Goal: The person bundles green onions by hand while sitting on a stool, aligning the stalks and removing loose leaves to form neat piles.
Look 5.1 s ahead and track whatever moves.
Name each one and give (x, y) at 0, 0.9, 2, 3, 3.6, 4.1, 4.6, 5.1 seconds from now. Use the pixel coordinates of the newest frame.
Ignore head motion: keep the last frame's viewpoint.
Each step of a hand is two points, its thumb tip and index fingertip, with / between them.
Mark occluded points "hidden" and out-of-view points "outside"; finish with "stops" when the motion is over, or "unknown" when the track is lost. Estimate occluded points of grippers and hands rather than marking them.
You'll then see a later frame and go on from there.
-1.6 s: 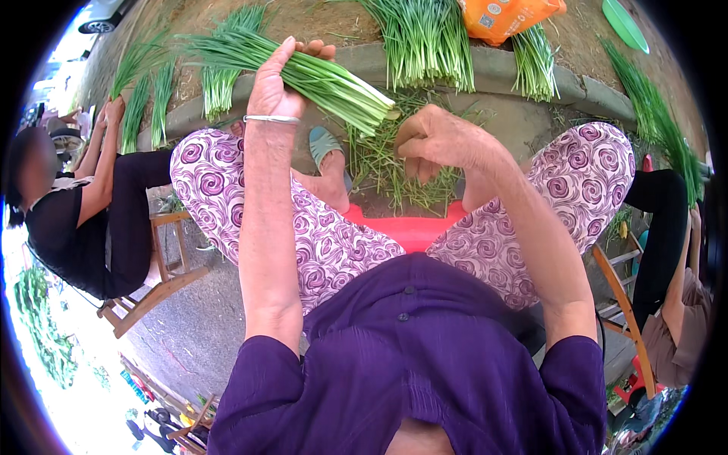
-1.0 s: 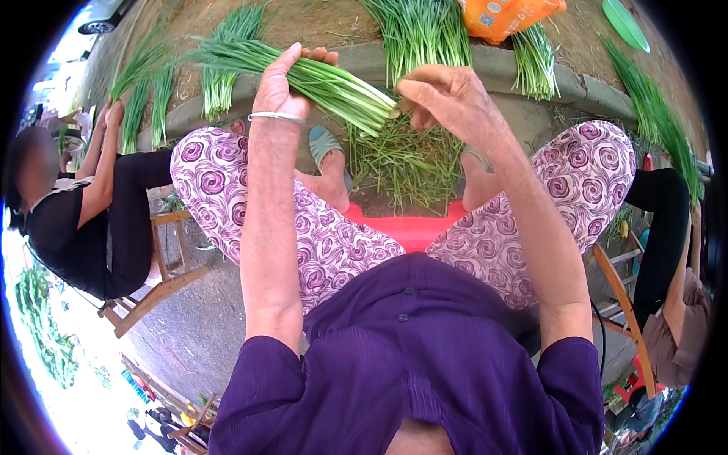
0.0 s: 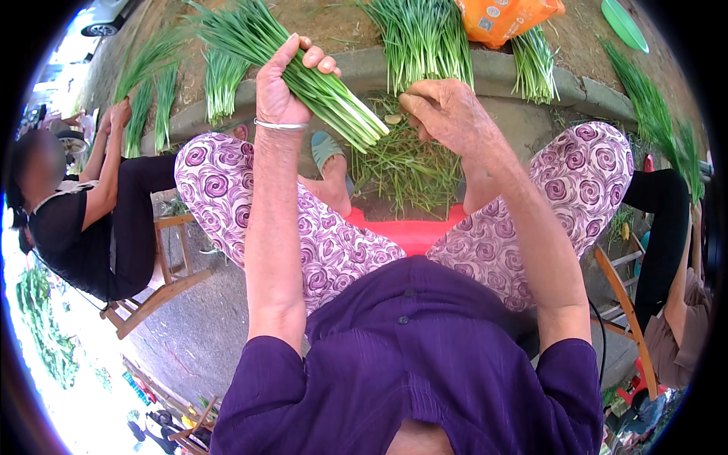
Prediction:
bunch of green onions: (303, 75) (313, 77) (350, 66) (389, 64) (379, 106) (394, 101) (371, 95) (362, 98)
left hand: (290, 39)/(305, 42) (312, 49)/(325, 53) (351, 45)/(385, 59) (398, 92)/(419, 89) (370, 82)/(377, 84) (373, 107)/(369, 133) (397, 109)/(409, 109) (388, 109)/(401, 109)
right hand: (406, 105)/(411, 111) (401, 92)/(405, 121) (366, 139)/(368, 150) (398, 116)/(392, 131) (388, 153)/(389, 165) (391, 139)/(390, 151) (376, 153)/(378, 158) (365, 160)/(369, 143)

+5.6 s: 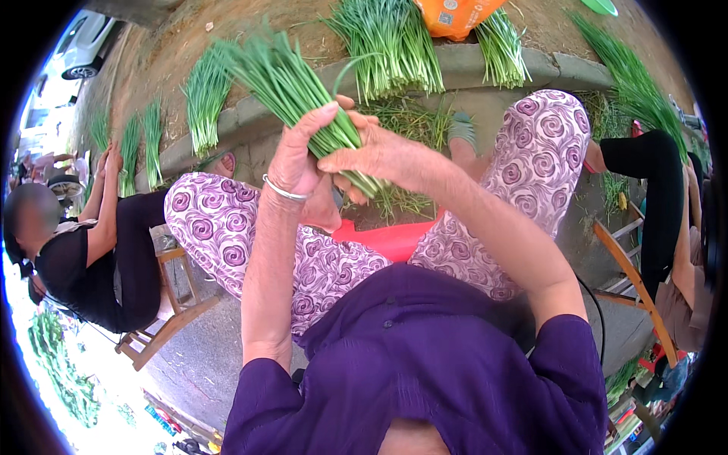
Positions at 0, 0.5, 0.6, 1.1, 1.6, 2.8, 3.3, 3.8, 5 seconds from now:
bunch of green onions: (312, 114) (313, 94) (313, 95) (301, 95) (324, 95) (338, 104) (342, 109) (323, 113) (316, 112)
left hand: (331, 108)/(349, 103) (311, 76)/(338, 72) (311, 77)/(337, 74) (308, 77)/(332, 76) (328, 83)/(360, 96) (335, 108)/(374, 112) (349, 115)/(377, 110) (344, 117)/(358, 105) (335, 109)/(346, 99)
right hand: (322, 165)/(329, 156) (311, 131)/(321, 144) (312, 132)/(320, 143) (307, 133)/(313, 137) (327, 127)/(333, 146) (335, 138)/(340, 147) (341, 142)/(346, 154) (334, 152)/(339, 160) (329, 157)/(338, 163)

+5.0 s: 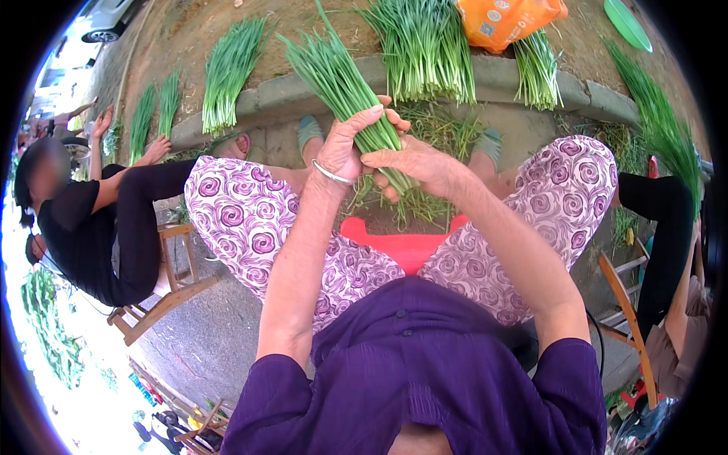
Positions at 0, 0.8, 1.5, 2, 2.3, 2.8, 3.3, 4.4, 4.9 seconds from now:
bunch of green onions: (356, 108) (337, 98) (355, 103) (357, 94) (384, 89) (449, 91) (443, 91) (395, 94) (401, 106)
left hand: (377, 109)/(387, 99) (360, 102)/(366, 95) (379, 112)/(383, 105) (389, 120)/(389, 114) (411, 135)/(414, 134) (446, 185)/(444, 178) (440, 161)/(438, 162) (420, 130)/(426, 134) (392, 99)/(430, 116)
right hand: (365, 159)/(371, 165) (414, 163)/(414, 162) (408, 160)/(411, 158) (410, 144)/(416, 146) (400, 112)/(398, 121) (436, 78)/(418, 71) (431, 89)/(415, 77) (437, 82)/(425, 92) (421, 96)/(414, 102)

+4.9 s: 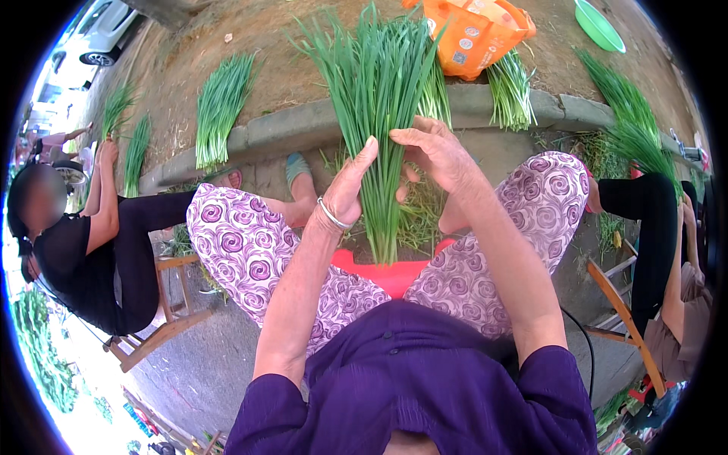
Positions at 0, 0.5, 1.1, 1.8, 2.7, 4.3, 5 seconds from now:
bunch of green onions: (379, 142) (381, 140) (384, 144) (381, 144) (395, 150) (334, 160) (347, 155)
left hand: (370, 136)/(407, 149) (387, 148)/(407, 158) (381, 145)/(410, 155) (382, 143)/(402, 148) (384, 145)/(411, 160) (307, 119)/(344, 127) (323, 129)/(362, 135)
right hand: (396, 132)/(391, 138) (389, 132)/(390, 137) (394, 128)/(392, 128) (404, 119)/(395, 119) (399, 124)/(396, 119) (353, 199)/(359, 205) (351, 197)/(348, 204)

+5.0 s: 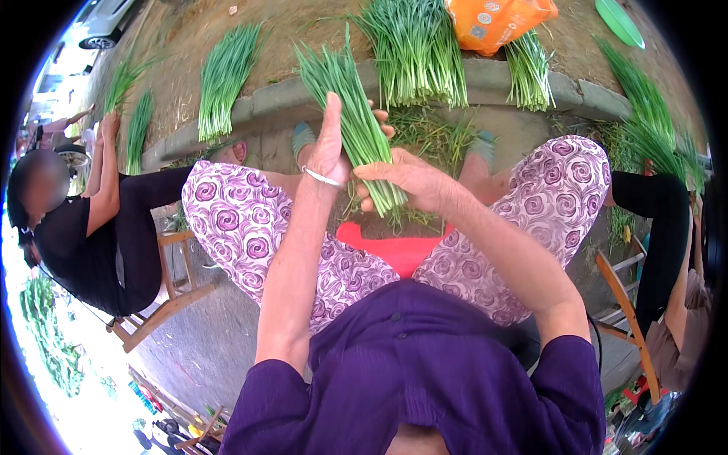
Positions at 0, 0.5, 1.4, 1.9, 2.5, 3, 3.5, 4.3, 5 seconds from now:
bunch of green onions: (355, 125) (364, 121) (344, 117) (302, 28) (305, 4) (325, 45) (327, 52) stops
left hand: (330, 98)/(372, 105) (370, 131)/(383, 130) (342, 116)/(344, 117) (306, 30)/(310, 33) (309, 5)/(312, 9) (329, 67)/(330, 70) (335, 78)/(332, 81) (336, 79)/(330, 82) (335, 78)/(319, 82)
right hand: (359, 170)/(356, 177) (355, 173)/(351, 171) (390, 251)/(390, 235) (389, 236)/(390, 227) (395, 239)/(394, 226) (407, 245)/(408, 230) stops

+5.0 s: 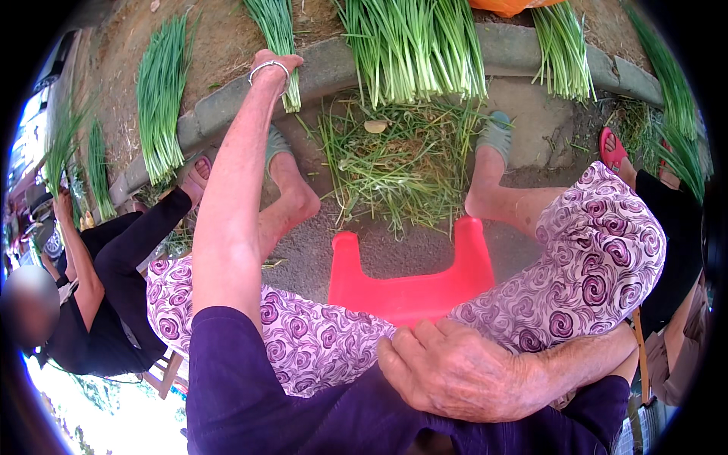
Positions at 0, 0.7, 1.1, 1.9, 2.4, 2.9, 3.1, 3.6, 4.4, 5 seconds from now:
left hand: (298, 59)/(278, 67) (273, 59)/(258, 70) (261, 68)/(265, 69) (290, 140)/(290, 142) (295, 154)/(284, 151) (293, 33)/(294, 31) (291, 34)/(295, 29) (297, 29)/(299, 29) (348, 129)/(352, 133) (356, 93)/(353, 97)
right hand: (415, 369)/(416, 350) (419, 369)/(413, 346) (419, 367)/(417, 348) (426, 370)/(419, 348) (428, 374)/(413, 347) (442, 389)/(416, 354) (450, 396)/(422, 356) (458, 395)/(428, 358) (451, 379)/(431, 349) (466, 65)/(464, 77)

